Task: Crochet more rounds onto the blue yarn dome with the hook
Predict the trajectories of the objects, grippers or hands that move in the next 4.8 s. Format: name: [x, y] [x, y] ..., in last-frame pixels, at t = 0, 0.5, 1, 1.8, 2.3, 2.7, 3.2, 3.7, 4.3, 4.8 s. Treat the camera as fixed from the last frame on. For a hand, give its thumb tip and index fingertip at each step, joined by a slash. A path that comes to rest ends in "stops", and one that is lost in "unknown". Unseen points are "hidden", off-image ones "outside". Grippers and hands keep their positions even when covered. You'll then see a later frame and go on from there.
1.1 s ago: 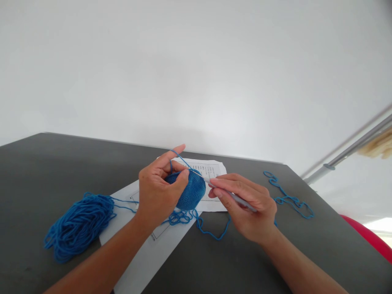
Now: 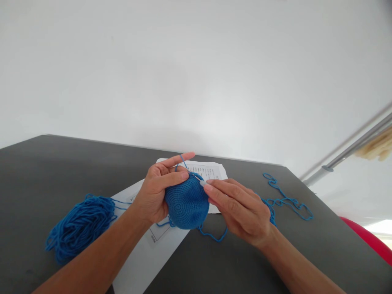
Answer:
blue crocheted dome: [187, 201] [187, 198] [184, 196] [191, 194] [190, 195] [181, 202] [183, 203] [177, 206] [176, 208] [176, 211]
grey-handled crochet hook: [214, 193] [219, 193] [224, 199] [219, 182] [211, 197] [213, 200] [228, 189] [230, 192] stops
left hand: [194, 172]/[193, 154] [200, 174]/[189, 150] [194, 175]/[190, 153] [197, 176]/[194, 153] [203, 174]/[194, 152] [196, 177]/[197, 155] [197, 181]/[199, 162] [195, 186]/[200, 171] [194, 187]/[199, 176] [194, 194]/[198, 184]
right hand: [214, 201]/[204, 187] [223, 198]/[208, 190] [225, 203]/[209, 194] [220, 176]/[211, 174] [205, 199]/[199, 180] [208, 207]/[205, 186] [220, 195]/[215, 184] [224, 197]/[215, 188] [224, 197]/[217, 188] [231, 196]/[224, 190]

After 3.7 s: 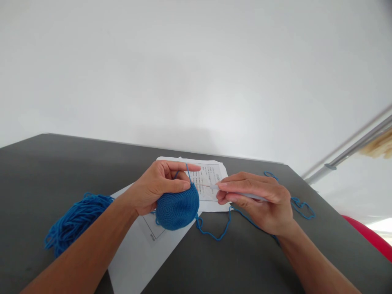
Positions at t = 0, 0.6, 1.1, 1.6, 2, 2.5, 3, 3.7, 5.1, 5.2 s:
blue crocheted dome: [178, 207] [176, 208] [176, 212] [187, 203] [193, 198] [195, 198] [191, 199] [189, 194] [186, 193] [186, 193]
grey-handled crochet hook: [234, 192] [235, 192] [237, 192] [223, 183] [223, 182] [228, 182] [234, 187] [235, 190] [218, 191] [219, 191]
left hand: [197, 185]/[201, 169] [195, 186]/[200, 175] [196, 194]/[200, 183] [202, 183]/[202, 174] [208, 185]/[206, 170] [209, 185]/[207, 168] [205, 187]/[203, 164] [202, 183]/[200, 162] [198, 172]/[197, 157] [199, 172]/[197, 157]
right hand: [228, 197]/[219, 187] [228, 197]/[220, 188] [235, 196]/[228, 190] [225, 177]/[217, 178] [226, 177]/[218, 174] [226, 179]/[221, 173] [227, 187]/[221, 182] [226, 191]/[218, 185] [219, 198]/[207, 189] [221, 198]/[208, 189]

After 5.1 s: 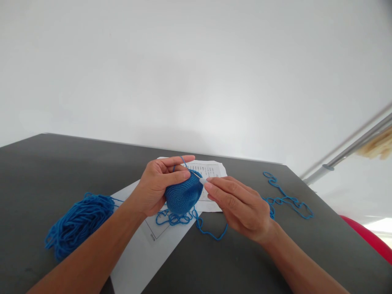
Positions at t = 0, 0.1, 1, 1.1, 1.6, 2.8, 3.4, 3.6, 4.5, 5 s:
blue crocheted dome: [184, 193] [184, 192] [187, 186] [188, 188] [187, 189] [182, 201] [176, 206] [174, 209] [186, 201] [191, 195]
grey-handled crochet hook: [214, 190] [215, 191] [224, 180] [217, 181] [217, 192] [225, 191] [229, 193] [231, 196] [213, 184] [219, 183]
left hand: [195, 172]/[195, 158] [196, 172]/[195, 158] [196, 178]/[197, 164] [199, 178]/[196, 159] [197, 173]/[191, 150] [194, 180]/[194, 156] [193, 188]/[199, 168] [194, 191]/[199, 172] [202, 181]/[201, 162] [201, 184]/[200, 162]
right hand: [215, 197]/[203, 188] [217, 197]/[204, 188] [221, 173]/[215, 175] [219, 174]/[211, 175] [210, 185]/[202, 177] [219, 196]/[210, 185] [224, 198]/[213, 188] [224, 200]/[214, 191] [214, 183]/[206, 178] [218, 178]/[209, 176]

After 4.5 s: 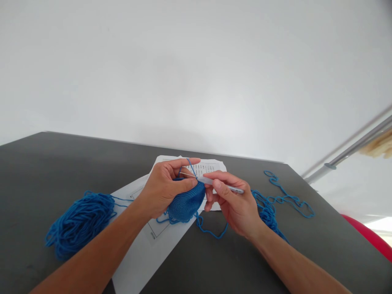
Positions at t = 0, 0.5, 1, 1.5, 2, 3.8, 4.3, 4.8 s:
blue crocheted dome: [186, 200] [191, 194] [188, 197] [186, 197] [185, 194] hidden [212, 202] [199, 168]
grey-handled crochet hook: [213, 182] [219, 181] [223, 184] [231, 185] [230, 187] [245, 282] [244, 205] [218, 168]
left hand: [202, 179]/[201, 160] [201, 182]/[201, 160] [201, 181]/[196, 154] stops
right hand: [215, 181]/[206, 176] [219, 176]/[210, 174] [220, 182]/[212, 177] [227, 184]/[219, 180] [221, 186]/[213, 182] [231, 288]/[216, 242] [237, 201]/[229, 182] [214, 167]/[211, 158]

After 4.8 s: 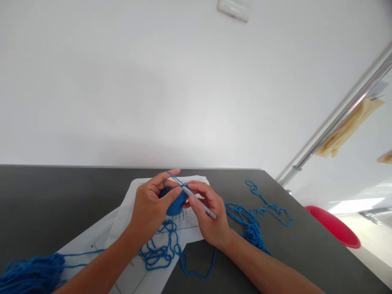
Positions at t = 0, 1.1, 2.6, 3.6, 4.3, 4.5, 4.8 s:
blue crocheted dome: [174, 201] [171, 223] [152, 217] [159, 226] [149, 233] [148, 233] [145, 236]
grey-handled crochet hook: [195, 198] [194, 222] [204, 214] [181, 232] [194, 223] [197, 223] [199, 225]
left hand: [184, 187]/[180, 171] [184, 202]/[178, 173] [166, 203]/[172, 179] [174, 203]/[171, 178] [166, 209]/[169, 185] [165, 211]/[170, 187] [167, 214]/[173, 193]
right hand: [190, 198]/[187, 188] [192, 229]/[185, 217] [199, 213]/[191, 209] [179, 239]/[175, 215] [190, 227]/[178, 217] [192, 228]/[180, 217] [194, 229]/[181, 220]

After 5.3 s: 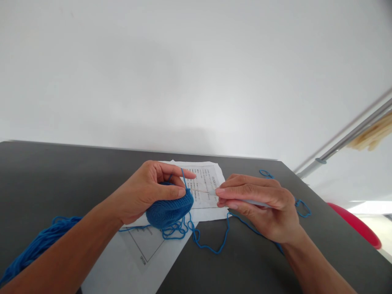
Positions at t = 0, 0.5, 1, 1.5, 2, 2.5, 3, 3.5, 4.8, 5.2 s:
blue crocheted dome: [170, 207] [170, 211] [173, 211] [186, 201] [188, 201] [184, 206] [182, 204] [183, 193] [180, 203] [177, 197]
grey-handled crochet hook: [235, 198] [236, 199] [235, 189] [224, 183] [229, 185] [237, 189] [240, 191] [236, 192] [210, 201] [218, 198]
left hand: [191, 191]/[196, 178] [192, 197]/[197, 188] [194, 196]/[196, 187] [204, 188]/[203, 170] [206, 187]/[199, 163] [204, 189]/[196, 162] [201, 189]/[197, 165] [198, 182]/[195, 160] [196, 173]/[194, 153] [196, 173]/[189, 154]
right hand: [226, 204]/[216, 192] [230, 205]/[219, 197] [238, 182]/[227, 185] [226, 178]/[214, 175] [228, 180]/[218, 175] [232, 188]/[224, 183] [234, 191]/[224, 186] [226, 192]/[216, 184] [207, 210]/[201, 194] [221, 206]/[204, 193]

